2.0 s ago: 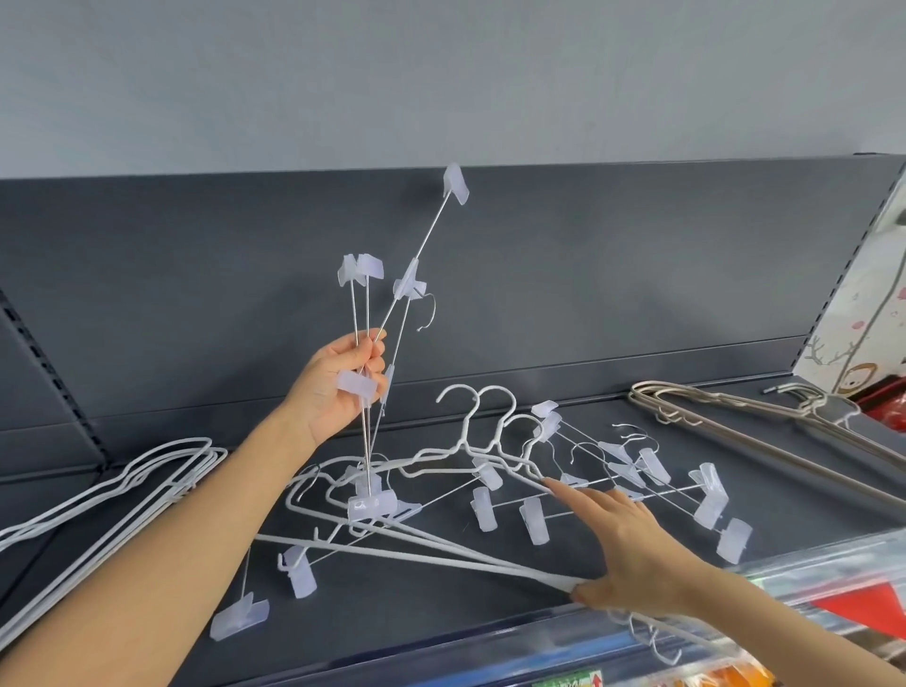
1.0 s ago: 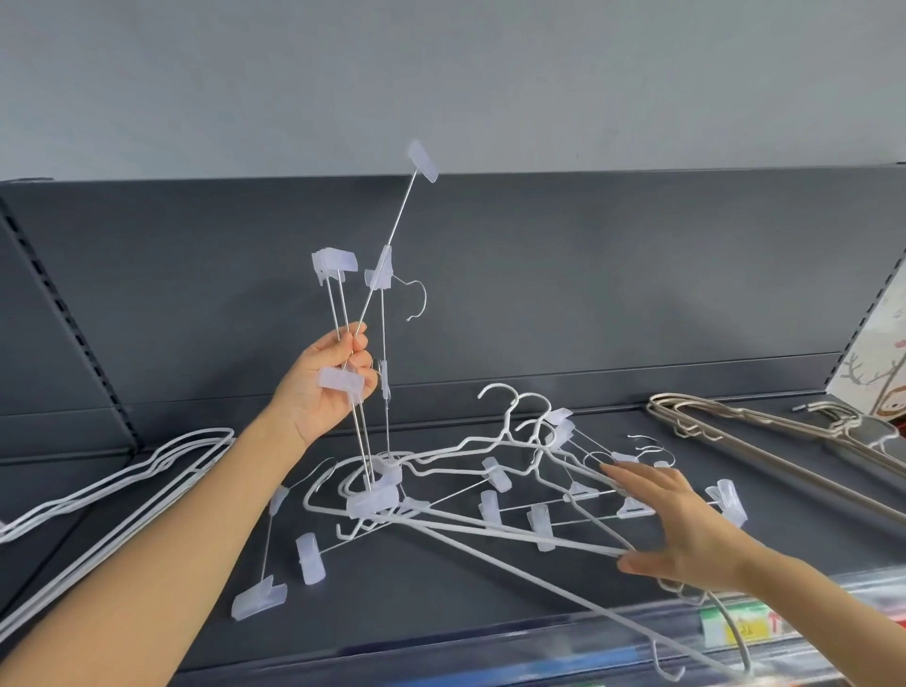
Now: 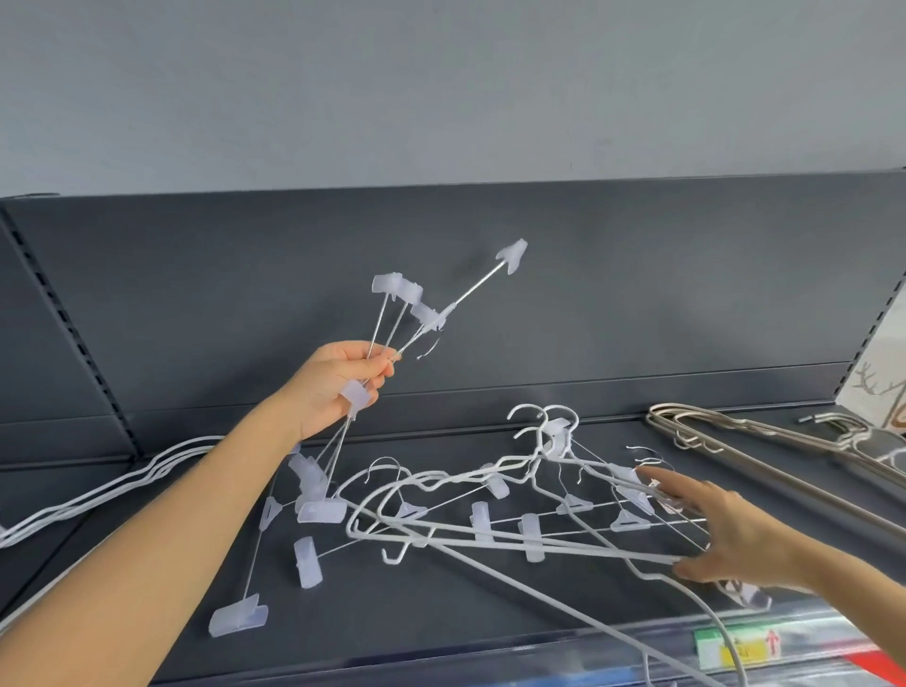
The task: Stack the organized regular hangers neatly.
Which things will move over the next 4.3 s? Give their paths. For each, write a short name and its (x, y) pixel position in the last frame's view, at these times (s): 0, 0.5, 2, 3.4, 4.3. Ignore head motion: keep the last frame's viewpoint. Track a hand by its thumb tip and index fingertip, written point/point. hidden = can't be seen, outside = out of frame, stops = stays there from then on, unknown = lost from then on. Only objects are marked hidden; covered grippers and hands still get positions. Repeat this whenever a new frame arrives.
bunch of clip hangers: (368, 380) (410, 432) (416, 461) stops
pair of white hangers: (535, 506) (547, 517) (555, 460) (8, 536) outside
left hand: (389, 363)/(400, 363) (447, 429)/(447, 439) (521, 471)/(485, 409) outside (103, 587)/(62, 471)
right hand: (670, 577)/(635, 466) (712, 583)/(659, 473) (692, 523)/(653, 420) (226, 506)/(204, 424) (235, 512)/(234, 449)

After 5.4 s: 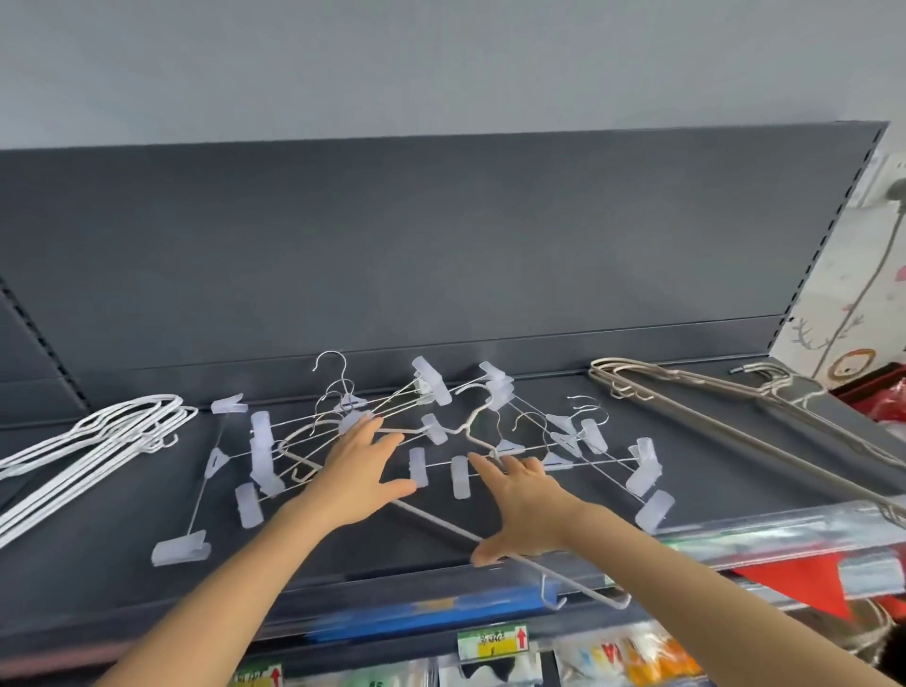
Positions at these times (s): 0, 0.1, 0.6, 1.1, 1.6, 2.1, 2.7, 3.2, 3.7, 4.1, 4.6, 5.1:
single white hanger: (460, 489) (460, 487) (475, 460) (513, 439) (543, 437) (556, 437) (547, 428) (534, 424) (537, 418) (528, 400) (522, 394) (517, 370)
wire hanger with clips: hidden hidden (360, 453) (360, 453) (360, 453) (360, 453) (395, 449) (369, 446) (362, 446) (374, 460) (384, 475) (403, 502)
wire hanger with clips: hidden hidden hidden hidden hidden hidden hidden hidden hidden hidden (416, 381) (427, 349)
left hand: (418, 477)/(403, 423) (412, 475)/(399, 423) (359, 437)/(365, 423) (351, 420)/(363, 420) (360, 422)/(374, 407) (360, 445)/(363, 417) (359, 489)/(356, 497) (330, 465)/(322, 479) (331, 461)/(324, 478) (339, 457)/(336, 476) (350, 464)/(351, 476) (375, 444)/(364, 396)
right hand: (472, 560)/(470, 450) (458, 543)/(474, 444) (487, 506)/(486, 411) (529, 485)/(522, 384) (585, 483)/(567, 381) (588, 483)/(577, 383) (574, 470)/(562, 383) (551, 452)/(535, 397) (509, 426)/(510, 442) (507, 411)/(493, 419) (497, 386)/(493, 399) (506, 341)/(499, 352)

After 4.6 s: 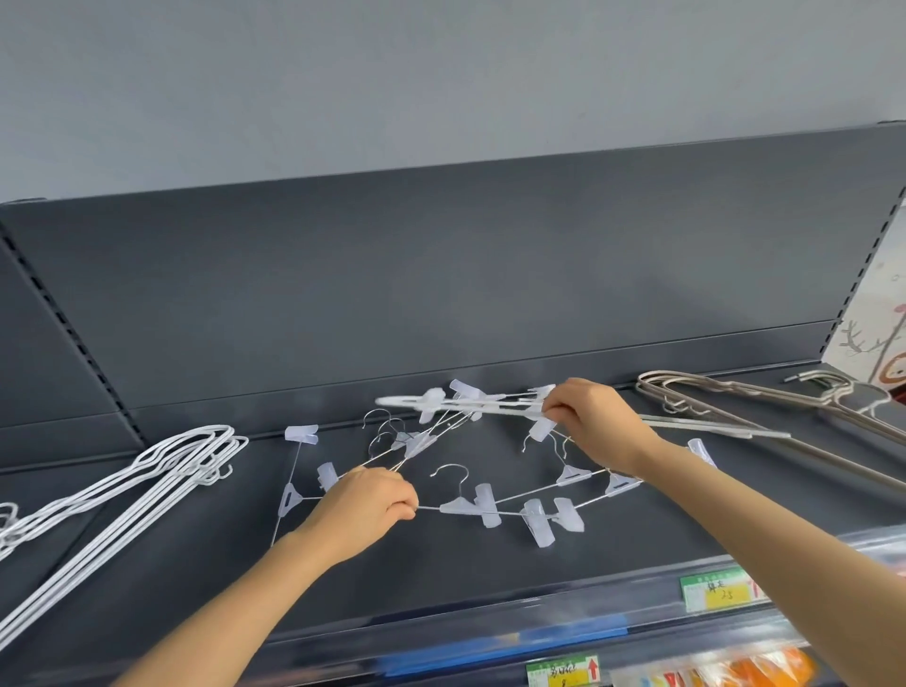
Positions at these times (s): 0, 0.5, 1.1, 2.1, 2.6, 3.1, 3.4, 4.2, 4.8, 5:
single white hanger: (580, 415) (576, 390) (575, 386) (571, 382) (567, 374) (568, 388) (573, 405) (592, 463) (615, 438) (581, 431)
wire hanger with clips: (459, 507) (473, 538) stops
wire hanger with clips: (474, 407) (486, 374) (482, 373) hidden hidden hidden hidden hidden hidden hidden
left hand: (413, 494)/(414, 506) (437, 472)/(421, 423) (441, 337)/(419, 334) (419, 352)/(400, 319) (403, 342)/(427, 363) (478, 460)/(466, 425) (499, 470)/(491, 428) (498, 510)/(493, 430) (536, 497)/(515, 398) (510, 487)/(487, 396)
right hand: (559, 409)/(555, 422) (568, 363)/(560, 374) (576, 361)/(568, 371) (576, 361)/(569, 365) (580, 355)/(575, 358) (572, 394)/(566, 399) (580, 413)/(576, 420) (603, 522)/(567, 408) (618, 496)/(599, 381) (589, 492)/(571, 382)

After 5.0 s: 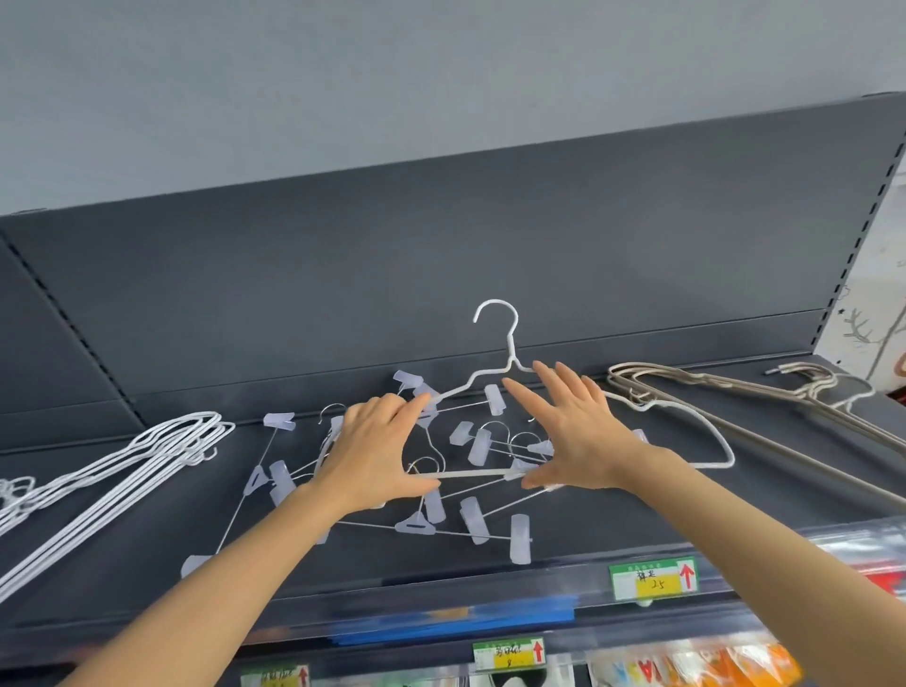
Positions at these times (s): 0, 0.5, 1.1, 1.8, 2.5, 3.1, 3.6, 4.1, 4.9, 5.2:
single white hanger: (514, 421) (242, 454) outside hidden hidden hidden hidden hidden hidden hidden
stack of white hangers: (96, 492) (96, 492) (96, 492) (10, 547) (28, 542) outside outside outside outside outside
left hand: (443, 472)/(428, 386) (186, 532)/(155, 446) outside outside outside outside outside outside outside outside
right hand: (517, 479)/(505, 373) (275, 493)/(279, 409) (23, 553)/(55, 483) (26, 486)/(47, 452) (51, 492)/(81, 460) outside/(51, 462) outside outside/(3, 437) outside outside

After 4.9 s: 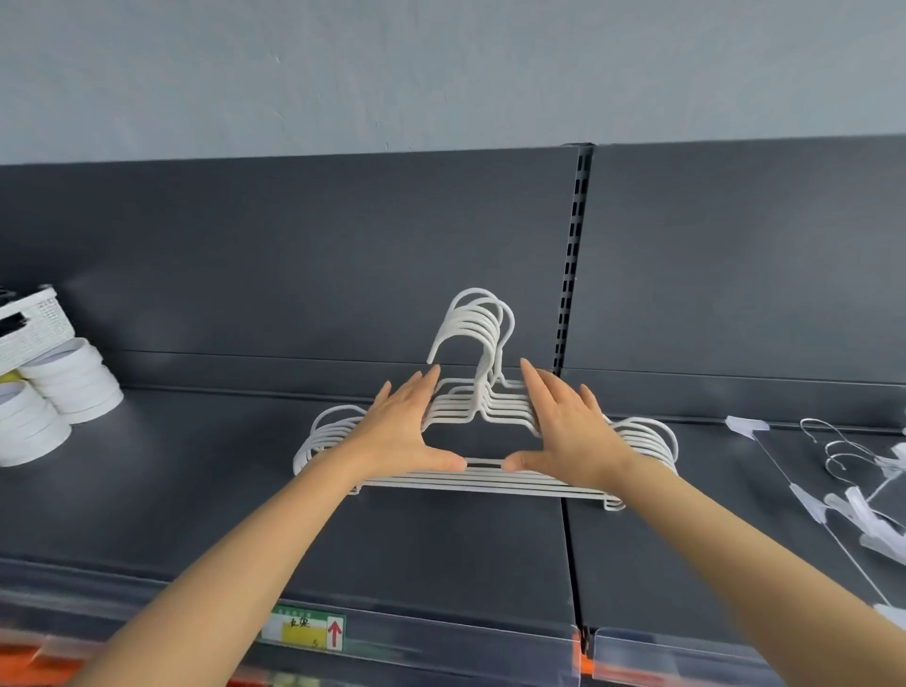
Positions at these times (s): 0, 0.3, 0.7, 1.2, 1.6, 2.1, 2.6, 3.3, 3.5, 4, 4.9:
stack of white hangers: (481, 439) (488, 439) (487, 433) (488, 440) (503, 444) stops
left hand: (467, 459)/(440, 360) (470, 459)/(439, 367) (463, 449)/(439, 360) (459, 439)/(438, 363) (462, 443)/(439, 362) (455, 418)/(437, 364) (469, 435)/(438, 366) (458, 423)/(433, 361) (463, 428)/(436, 363) (466, 436)/(437, 360) (452, 423)/(452, 380)
right hand: (497, 461)/(525, 353) (506, 456)/(540, 362) (512, 457)/(538, 362) (543, 420)/(539, 395) (577, 425)/(570, 419) (538, 449)/(545, 399) (636, 423)/(631, 455) (641, 421)/(651, 433) (661, 433)/(662, 440) (657, 422)/(656, 427) (616, 357)/(603, 373)

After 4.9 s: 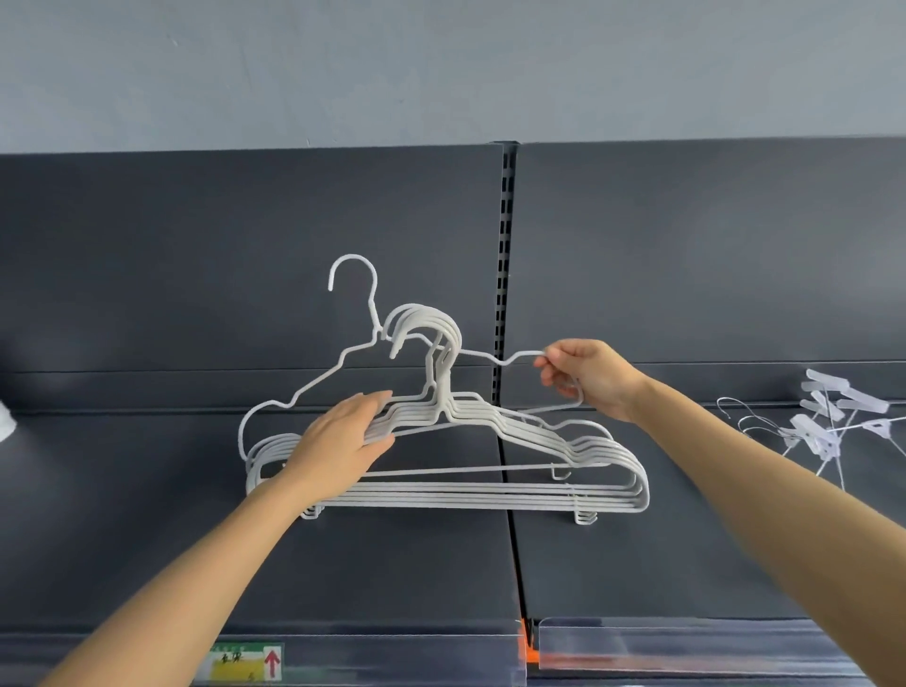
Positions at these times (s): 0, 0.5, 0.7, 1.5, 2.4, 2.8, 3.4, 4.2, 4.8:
stack of white hangers: (444, 450) (446, 449) (448, 449) (439, 446) (435, 428) (435, 426) (399, 415) (255, 385) (266, 389)
left hand: (391, 429)/(389, 385) (397, 432)/(376, 367) (398, 435)/(377, 371) (390, 420)/(372, 427) (415, 448)/(395, 364) (400, 416)/(390, 395) (363, 401)/(336, 404) (227, 372)/(230, 359) (184, 393)/(180, 353)
right hand: (549, 353)/(537, 369) (595, 399)/(583, 412) (597, 420)/(587, 436) (477, 442)/(507, 413) (452, 445)/(478, 365) (469, 421)/(469, 399) (438, 404)/(461, 398) (288, 375)/(297, 372) (334, 390)/(351, 359)

